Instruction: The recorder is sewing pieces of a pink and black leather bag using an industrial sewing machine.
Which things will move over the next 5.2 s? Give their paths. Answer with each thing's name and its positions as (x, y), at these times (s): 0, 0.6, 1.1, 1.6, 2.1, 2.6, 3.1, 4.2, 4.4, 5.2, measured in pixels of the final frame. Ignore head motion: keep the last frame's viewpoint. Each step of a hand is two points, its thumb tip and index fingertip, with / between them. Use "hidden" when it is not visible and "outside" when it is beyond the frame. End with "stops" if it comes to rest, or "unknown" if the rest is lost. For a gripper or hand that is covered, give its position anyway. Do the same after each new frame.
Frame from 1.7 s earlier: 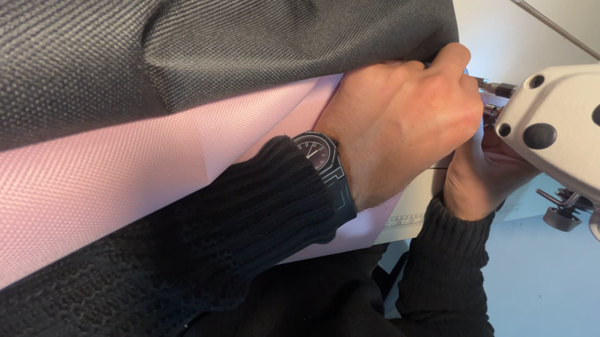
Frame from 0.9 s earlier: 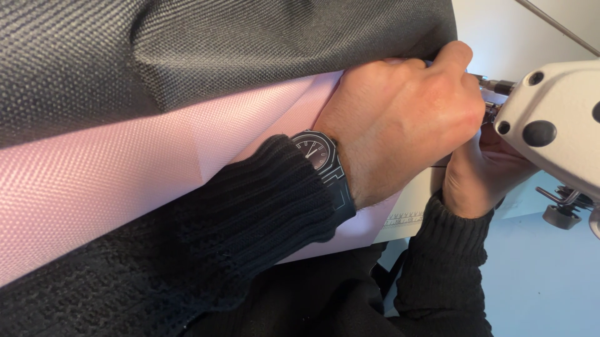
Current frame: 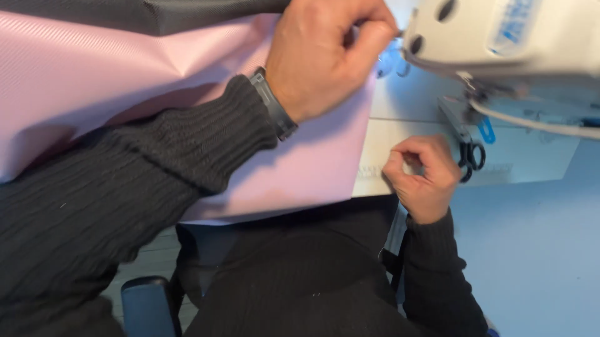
pink, black and white bag: (197, 84) (204, 96) (262, 100) (284, 107) (303, 105) (260, 86) (255, 87) (236, 85) (236, 85) (229, 86)
left hand: (382, 24)/(383, 33) (357, 151)/(371, 140) (373, 122)/(378, 116) outside unknown
right hand: (396, 149)/(401, 147) (377, 193)/(383, 189) (384, 172)/(387, 167) (352, 183)/(363, 168) (350, 184)/(359, 165) (349, 175)/(356, 160) (347, 177)/(352, 162) (450, 142)/(468, 131) (491, 130)/(515, 119) (483, 137)/(501, 132)

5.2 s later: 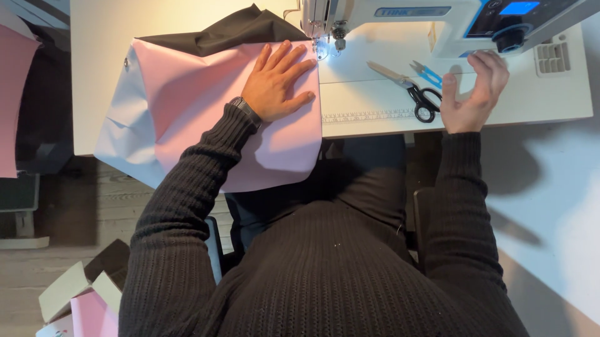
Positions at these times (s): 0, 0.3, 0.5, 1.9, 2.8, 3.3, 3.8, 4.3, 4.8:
pink, black and white bag: (214, 101) (215, 101) (216, 101) (214, 100) (232, 95) (214, 97) (230, 94) (232, 92) (235, 90)
left hand: (311, 95)/(312, 61) (312, 95)/(313, 61) (312, 94)/(312, 60) (309, 84)/(304, 50) (306, 70)/(300, 28) (288, 81)/(275, 49) (254, 102)/(233, 64) (254, 93)/(233, 54) (262, 99)/(234, 45)
right hand: (447, 72)/(468, 60) (451, 74)/(467, 63) (456, 77)/(468, 63) (320, 163)/(318, 165) (321, 162)/(319, 167) (322, 159)/(323, 166) (322, 149)/(322, 157) (324, 143)/(325, 156) (325, 136)/(326, 155)

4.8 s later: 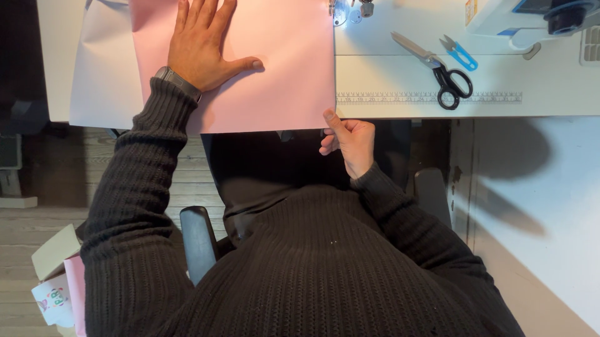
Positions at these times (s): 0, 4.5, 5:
right hand: (330, 115)/(329, 136) (479, 103)/(506, 77) (471, 120)/(496, 94)

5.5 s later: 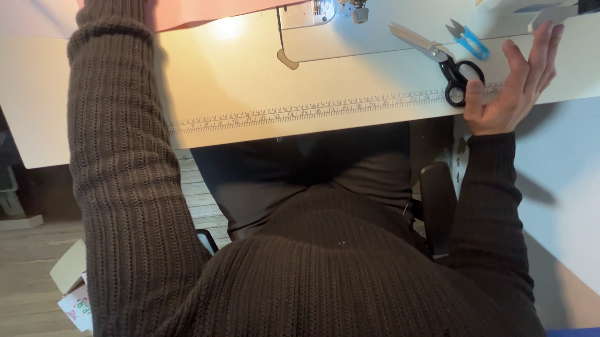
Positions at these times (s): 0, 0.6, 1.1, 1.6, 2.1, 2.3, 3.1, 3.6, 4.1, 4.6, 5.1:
pink, black and white bag: (187, 11) (194, 28) (179, 32) (163, 36) (144, 40) (126, 37) (121, 46) (133, 97) (132, 242) (143, 280) (136, 259)
black-handled scissors: (446, 62) (446, 62) (446, 62) (461, 52) (367, 75) (326, 60) (388, 84) (437, 54) (424, 99) stops
left hand: (226, 11)/outside (209, 42)/(165, 26) unknown
right hand: (474, 80)/(507, 46) (502, 81)/(505, 75) (506, 81)/(509, 75) (472, 86)/(483, 74) (393, 98)/(377, 103) (352, 62)/(327, 93) (408, 99)/(411, 91) (411, 86)/(422, 63) (252, 128)/(247, 113) (306, 185)/(299, 178) (327, 240)/(301, 218)

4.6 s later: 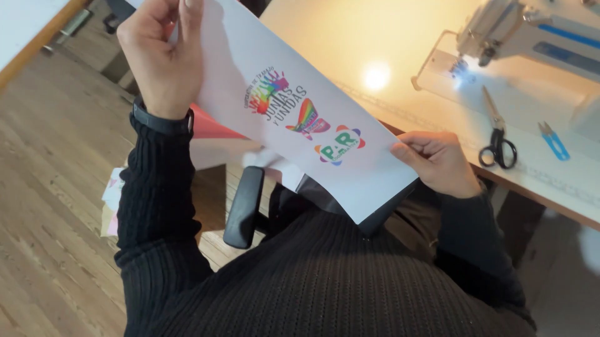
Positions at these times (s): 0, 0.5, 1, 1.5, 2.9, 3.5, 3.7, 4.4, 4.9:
pink, black and white bag: (291, 112) (288, 107) (299, 107) (249, 136) (356, 194) (356, 198) (331, 171) (335, 188) (360, 149)
left hand: outside/(191, 17) outside/(207, 9) (353, 187)/(332, 116) (171, 104)/(175, 83) (273, 188)/(279, 157) (268, 170)/(265, 157) (243, 167)/(252, 147) (315, 185)/(317, 160) (339, 136)/(342, 124)
right hand: (395, 149)/(390, 148) (393, 180)/(384, 158) (381, 130)/(352, 112) (371, 134)/(365, 121) (459, 163)/(457, 166) (414, 214)/(423, 192) (415, 196)/(419, 172) (380, 188)/(373, 165) (331, 227)/(326, 221)

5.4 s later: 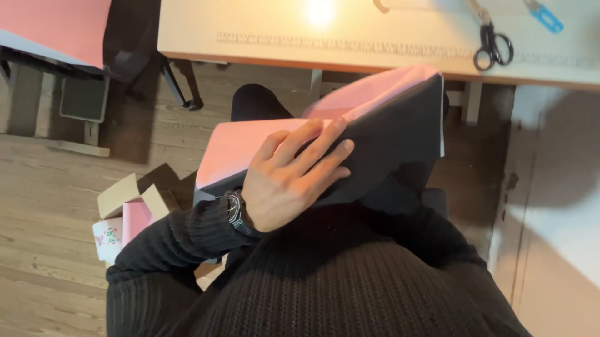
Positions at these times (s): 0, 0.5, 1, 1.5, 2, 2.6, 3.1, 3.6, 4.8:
pink, black and white bag: (333, 140) (321, 166) (309, 190) (326, 187) (328, 197) (267, 222) (277, 214) (288, 205) (284, 209)
left hand: (335, 169)/(341, 140) (289, 183)/(291, 149) (257, 232)/(256, 203) (273, 250)/(272, 228) (272, 236)/(258, 220) (300, 237)/(285, 221) (277, 225)/(262, 212) (249, 207)/(238, 200) (283, 217)/(272, 208)
right hand: (316, 165)/(313, 162) (308, 178)/(305, 174) (313, 191)/(311, 185) (324, 168)/(323, 163) (398, 161)/(393, 157) (323, 240)/(311, 208) (343, 225)/(348, 209) (370, 217)/(376, 206) (298, 221)/(297, 209)

